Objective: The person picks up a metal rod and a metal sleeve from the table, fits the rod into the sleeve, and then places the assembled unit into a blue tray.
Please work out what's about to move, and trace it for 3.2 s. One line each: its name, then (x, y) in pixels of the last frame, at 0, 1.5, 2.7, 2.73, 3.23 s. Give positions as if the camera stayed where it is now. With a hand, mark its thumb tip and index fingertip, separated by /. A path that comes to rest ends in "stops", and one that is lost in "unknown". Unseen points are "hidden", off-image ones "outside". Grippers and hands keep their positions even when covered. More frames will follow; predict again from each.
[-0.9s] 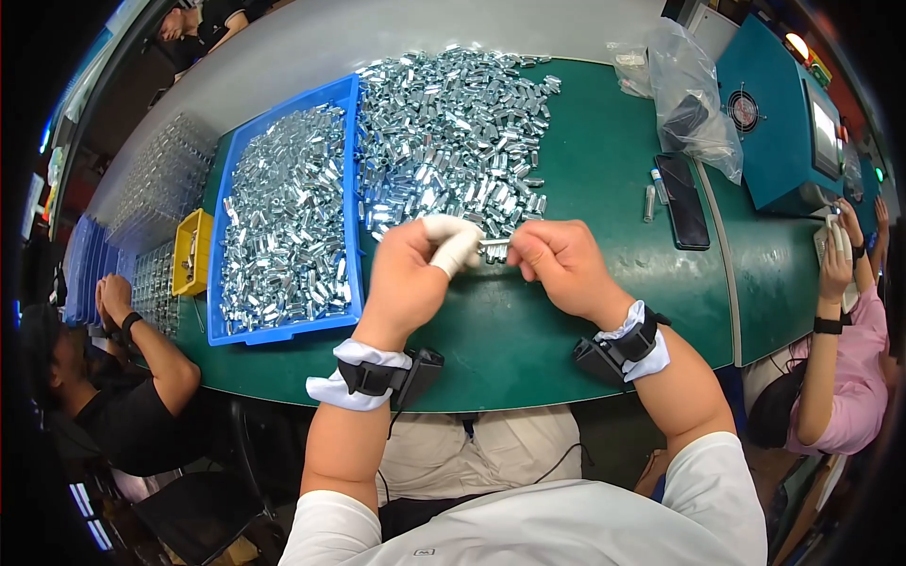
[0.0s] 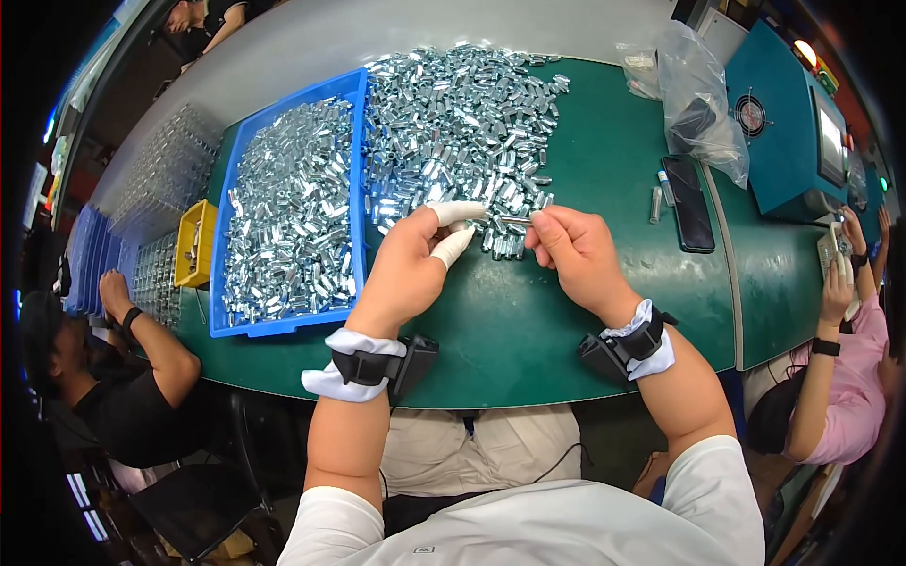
thin metal rod: (517, 221) (508, 241) (508, 214) (508, 216) (505, 221)
small shiny metal sleeve: (478, 222) (493, 242) hidden hidden hidden
left hand: (465, 241)/(472, 220) (490, 244)/(490, 235) (399, 251)/(400, 234) (400, 250)/(401, 234) (469, 226)/(471, 211)
right hand: (536, 216)/(534, 248) (519, 234)/(521, 266) (528, 207)/(528, 245) stops

